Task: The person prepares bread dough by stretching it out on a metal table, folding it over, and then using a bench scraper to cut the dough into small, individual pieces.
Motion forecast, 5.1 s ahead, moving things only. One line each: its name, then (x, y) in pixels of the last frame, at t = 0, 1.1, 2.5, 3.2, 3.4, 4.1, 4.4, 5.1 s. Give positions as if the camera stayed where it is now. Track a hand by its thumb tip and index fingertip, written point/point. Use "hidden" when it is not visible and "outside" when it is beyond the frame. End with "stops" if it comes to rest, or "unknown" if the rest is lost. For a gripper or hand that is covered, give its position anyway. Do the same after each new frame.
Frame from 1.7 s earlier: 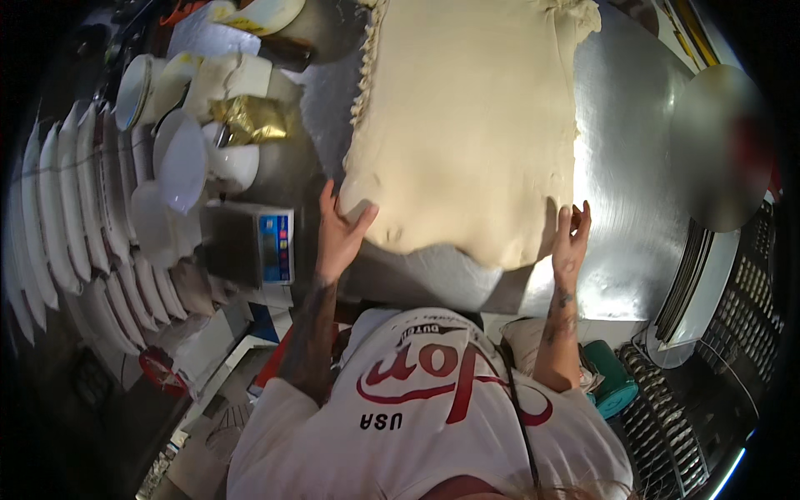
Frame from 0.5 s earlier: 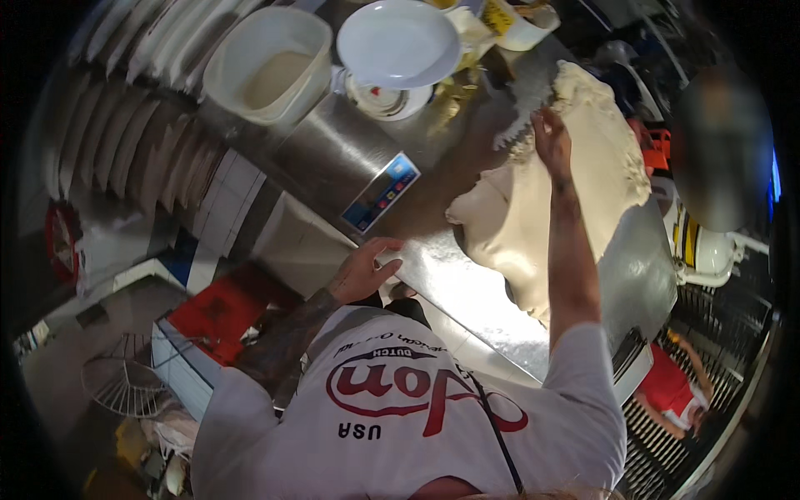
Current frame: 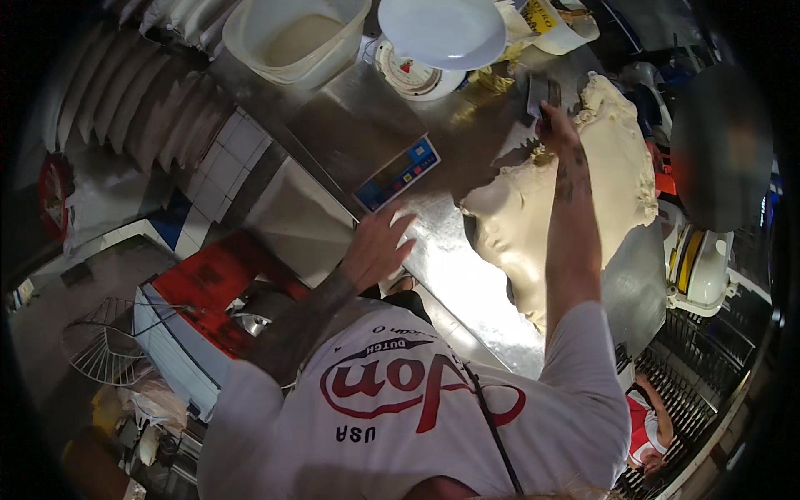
bench scraper: (542, 96) (474, 200) (544, 360) (454, 262) (445, 250) (474, 328) (452, 324) (445, 268)
long dough strip: hidden hidden (520, 309) (493, 309) stops
small dough piece: hidden hidden hidden hidden (429, 229) (365, 128) (369, 138) (413, 224)
left hand: (411, 243)/(410, 216) (468, 223)/(465, 202) (467, 261)/(453, 236) (425, 241)/(429, 221) (415, 239)/(424, 222) (362, 140)/(361, 111) (352, 137)/(349, 106) (413, 234)/(414, 212)
right hand: (539, 98)/(540, 109) (481, 198)/(481, 186) (539, 344)/(540, 328) (439, 271)/(454, 272) (430, 260)/(444, 260) (469, 327)/(482, 316) (449, 321)/(462, 315) (433, 276)/(450, 271)

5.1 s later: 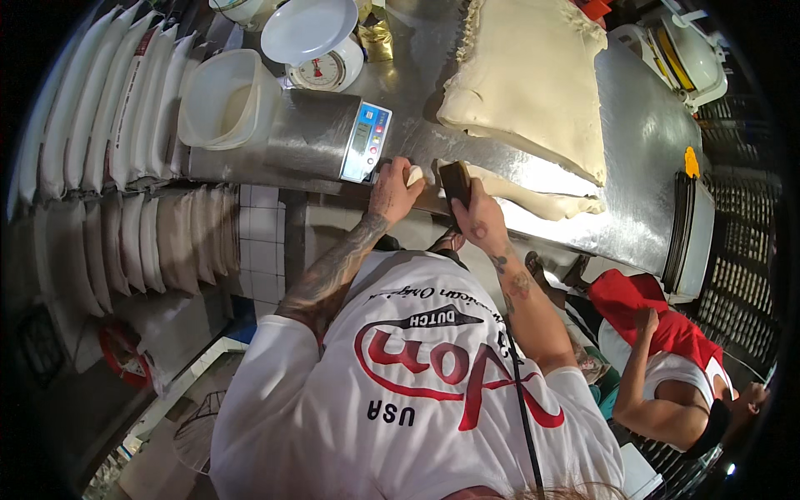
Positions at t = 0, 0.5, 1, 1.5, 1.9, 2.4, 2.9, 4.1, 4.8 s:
bench scraper: (455, 184) (438, 189) (518, 226) (525, 242) (475, 176) (480, 207) (519, 232) (481, 170) (523, 240)
small dough piece: (414, 175) (408, 169) (331, 132) (387, 115) (642, 153) (658, 155) stops
small dough piece: hidden hidden hidden hidden hidden (449, 178) (331, 128) (622, 176) (622, 176)
left hand: (421, 183)/(408, 166) (410, 176)/(396, 158) (319, 135)/(299, 121) (393, 124)/(376, 105) (447, 176)/(443, 155) (451, 183)/(446, 164) (329, 129)/(308, 115) (460, 179)/(459, 160) (340, 127)/(325, 117)
right hand: (457, 203)/(469, 190) (449, 210)/(456, 198) (514, 231)/(523, 218) (515, 245)/(523, 234) (472, 198)/(482, 190) (483, 226)/(492, 216) (513, 235)/(522, 224) (480, 193)/(486, 187) (516, 246)/(524, 235)

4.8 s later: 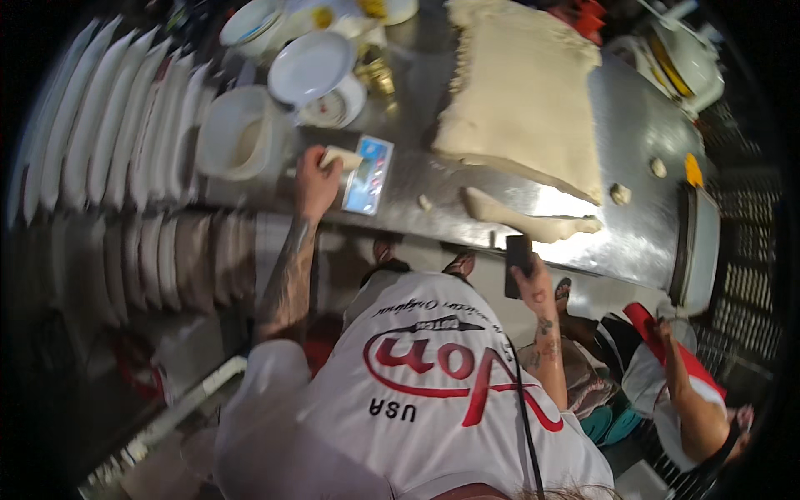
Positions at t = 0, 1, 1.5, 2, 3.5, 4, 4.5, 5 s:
bench scraper: (518, 264) (515, 267) (524, 145) (516, 138) stops
small dough piece: (341, 160) (441, 131) (658, 216) (658, 216) hidden hidden hidden hidden
left hand: (346, 162)/(334, 152) (446, 144)/(438, 118) (389, 235)/(391, 222) (238, 267)/(234, 258) (219, 153)/(224, 149) (236, 97)/(240, 93) (264, 53)/(264, 56) outside
right hand: (515, 270)/(523, 259) (514, 273)/(523, 258) (533, 187)/(538, 178) (286, 247)/(290, 233) (74, 179)/(79, 176) (192, 78)/(197, 78) (247, 15)/(255, 14) outside

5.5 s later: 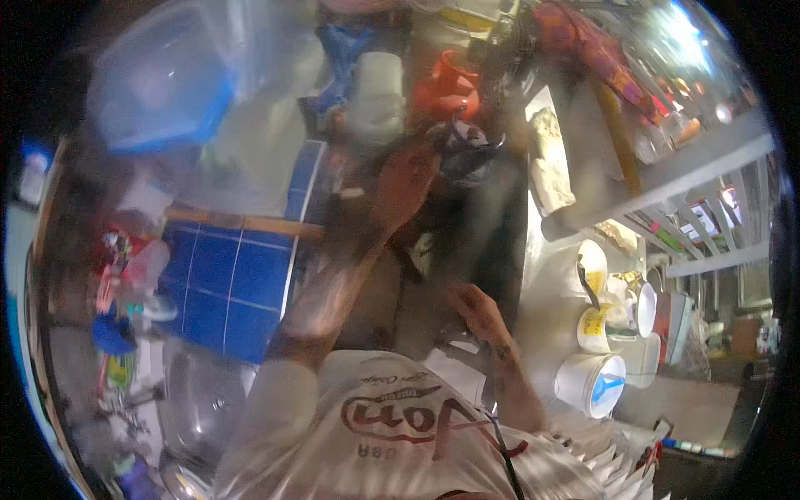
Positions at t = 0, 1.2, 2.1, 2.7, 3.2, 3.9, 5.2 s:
left hand: (433, 161)/(428, 151) (442, 348)/(446, 343) outside (615, 428)/(618, 422) (643, 400)/(639, 393) (683, 356)/(680, 349) (738, 326)/(742, 328)
right hand: (456, 301)/(455, 290) (427, 437)/(431, 433) (468, 470)/(467, 466) (542, 438)/(540, 435) (602, 406)/(597, 405) (628, 390)/(626, 392) (636, 261)/(632, 260)

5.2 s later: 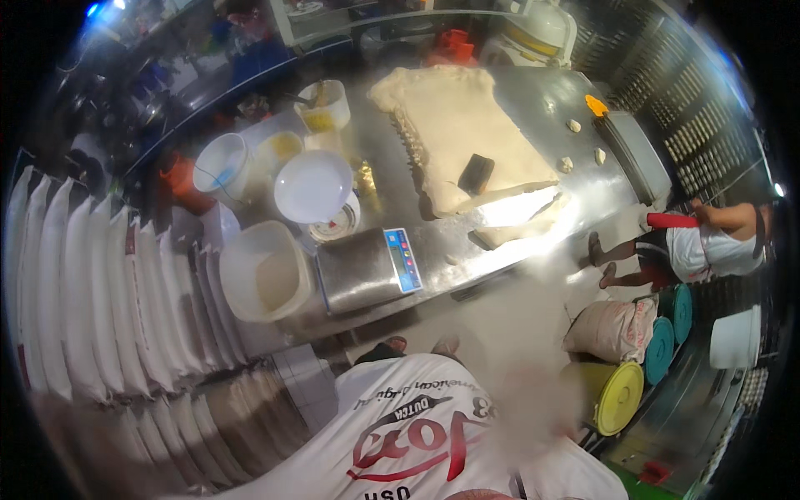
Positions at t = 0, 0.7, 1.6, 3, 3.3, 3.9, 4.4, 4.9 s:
bench scraper: (475, 174) hidden (472, 173) (500, 242) (549, 227) (527, 230) (531, 231) (497, 234)
long dough strip: (522, 227) hidden (530, 218) (538, 214) stops
small dough piece: hidden hidden hidden (476, 241) (426, 249) (364, 266) stops
left hand: (163, 129)/(148, 100) (205, 107)/(185, 82) (481, 245)/(464, 234) (484, 245)/(467, 235) (431, 253)/(412, 252) (451, 257)/(444, 255) (466, 243)/(460, 237) (478, 251)/(476, 246)
right hand: (503, 377)/(501, 375) (528, 320)/(525, 319) (463, 180)/(484, 168) (509, 255)/(506, 243) (546, 236)/(544, 227) (525, 236)/(521, 227) (530, 238)/(526, 227) (502, 248)/(504, 241)

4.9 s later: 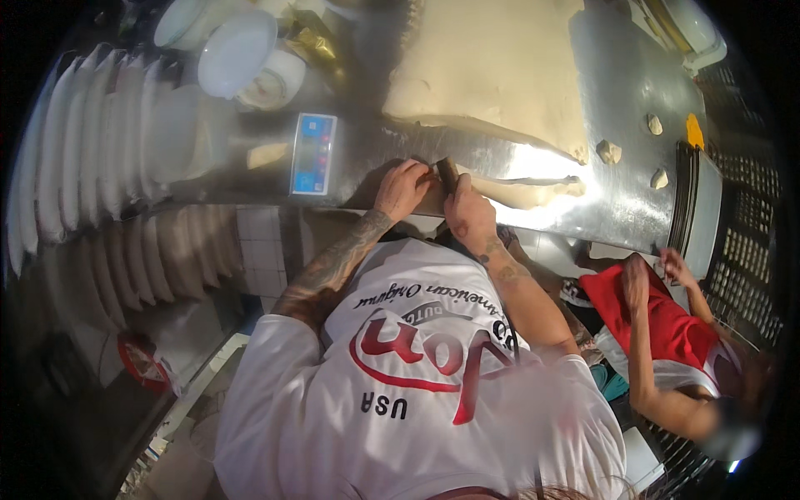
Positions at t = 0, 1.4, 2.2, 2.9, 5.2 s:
bench scraper: (446, 177) (502, 211) (477, 186) (555, 218) hidden
small dough piece: (266, 155) (277, 151) (631, 118) (651, 133) hidden
left hand: (425, 182)/(426, 174) (287, 148)/(263, 136) (469, 147)/(463, 128) (395, 162)/(375, 146) (357, 178)/(354, 173)
right hand: (454, 195)/(463, 188) (503, 217)/(509, 201) (481, 203)/(491, 198) (551, 220)/(554, 209) (517, 166)/(524, 153)

